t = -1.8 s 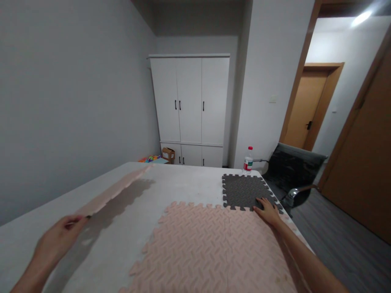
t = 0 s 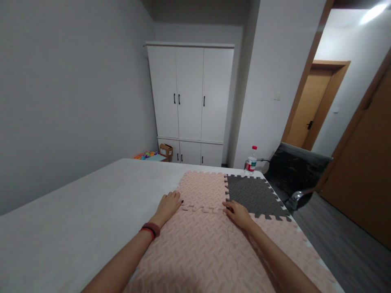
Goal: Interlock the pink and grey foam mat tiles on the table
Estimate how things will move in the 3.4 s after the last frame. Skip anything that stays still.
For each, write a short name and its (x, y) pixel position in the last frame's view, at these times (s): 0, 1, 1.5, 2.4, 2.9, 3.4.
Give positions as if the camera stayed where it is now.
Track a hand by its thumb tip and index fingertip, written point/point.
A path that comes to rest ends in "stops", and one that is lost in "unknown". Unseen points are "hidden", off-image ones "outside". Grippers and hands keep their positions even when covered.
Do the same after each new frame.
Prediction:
left hand: (182, 202)/(180, 196) (179, 208)/(179, 205) (176, 205)/(178, 205) (176, 206)/(179, 198) stops
right hand: (226, 209)/(224, 204) (225, 208)/(221, 201) (181, 202)/(184, 191) (218, 184)/(222, 179) (218, 181)/(223, 176) (203, 205)/(203, 193)

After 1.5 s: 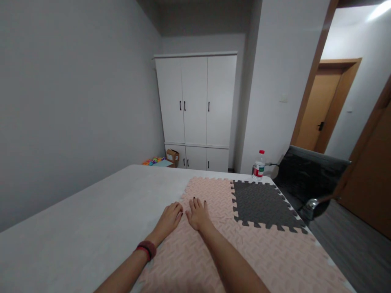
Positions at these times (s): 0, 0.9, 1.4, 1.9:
left hand: (182, 212)/(184, 212) (182, 214)/(185, 205) stops
right hand: (187, 209)/(190, 198) (225, 190)/(229, 185) (225, 187)/(229, 182) (209, 213)/(209, 200)

